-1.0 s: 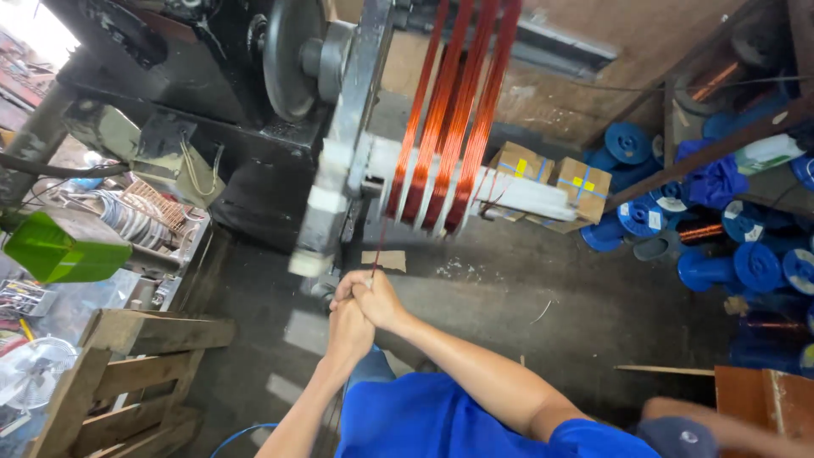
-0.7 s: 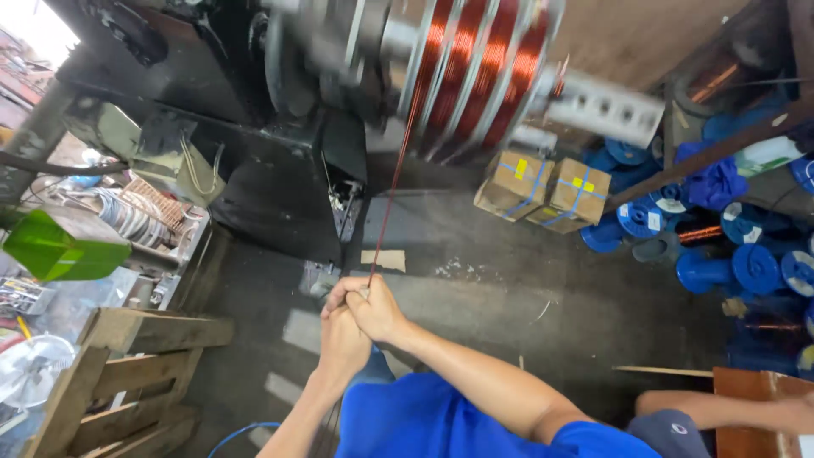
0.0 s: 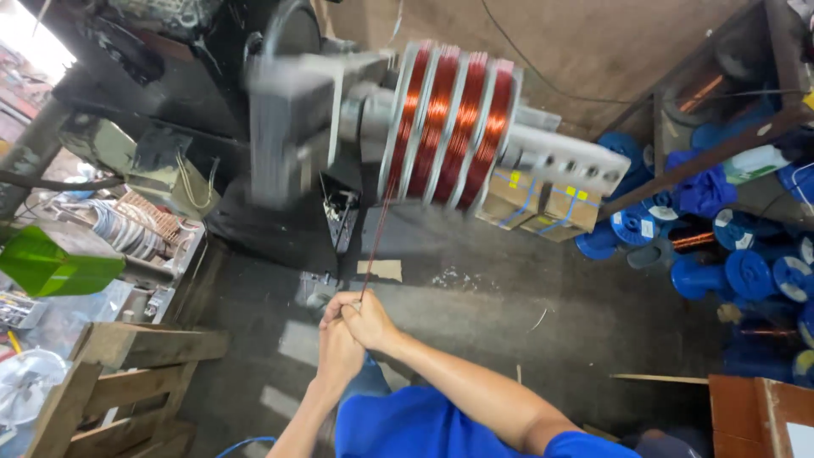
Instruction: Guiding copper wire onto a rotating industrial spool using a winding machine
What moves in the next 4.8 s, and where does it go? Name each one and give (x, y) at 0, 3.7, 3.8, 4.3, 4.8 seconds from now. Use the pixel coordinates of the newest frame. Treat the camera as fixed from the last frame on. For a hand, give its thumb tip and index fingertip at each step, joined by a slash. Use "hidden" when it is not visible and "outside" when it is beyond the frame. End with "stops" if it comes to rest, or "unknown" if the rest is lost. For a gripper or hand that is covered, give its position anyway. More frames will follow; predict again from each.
copper wire strand: (376, 239) (369, 256) (370, 258) (373, 272) (384, 242)
left hand: (361, 325)/(366, 317) (366, 345)/(369, 331) (367, 338)/(370, 323) (365, 330)/(367, 327) (377, 304)/(378, 307)
right hand: (346, 315)/(329, 323) (349, 314)/(343, 312) (345, 329)/(339, 327) (340, 313)/(320, 319) (347, 294)/(325, 298)

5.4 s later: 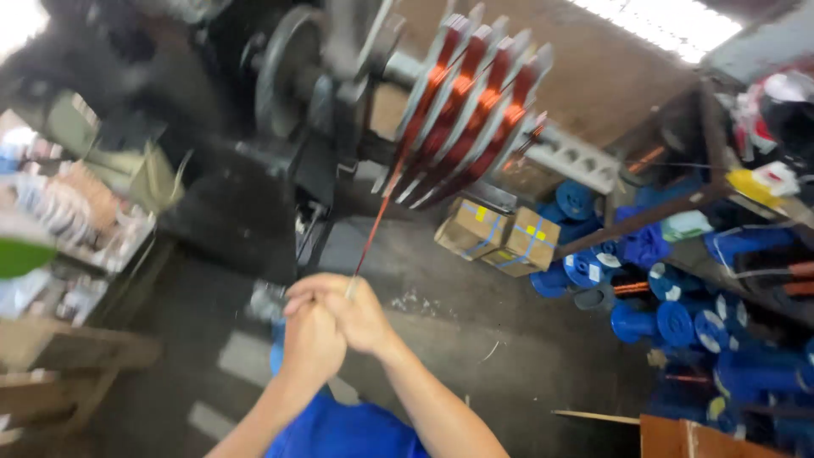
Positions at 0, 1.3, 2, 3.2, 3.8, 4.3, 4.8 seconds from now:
copper wire strand: (374, 232) (353, 283) (351, 281) (353, 280) (362, 259) (360, 258) (353, 279)
left hand: (342, 315)/(341, 314) (340, 331)/(341, 327) (330, 355)/(328, 354) (338, 336)/(336, 335) (340, 334)/(337, 320) (342, 320)/(343, 317) (340, 341)/(340, 334)
right hand: (322, 299)/(295, 302) (318, 318)/(295, 319) (315, 335)/(298, 344) (322, 316)/(308, 328) (322, 327)/(303, 336) (324, 305)/(309, 314) (326, 320)/(310, 328)

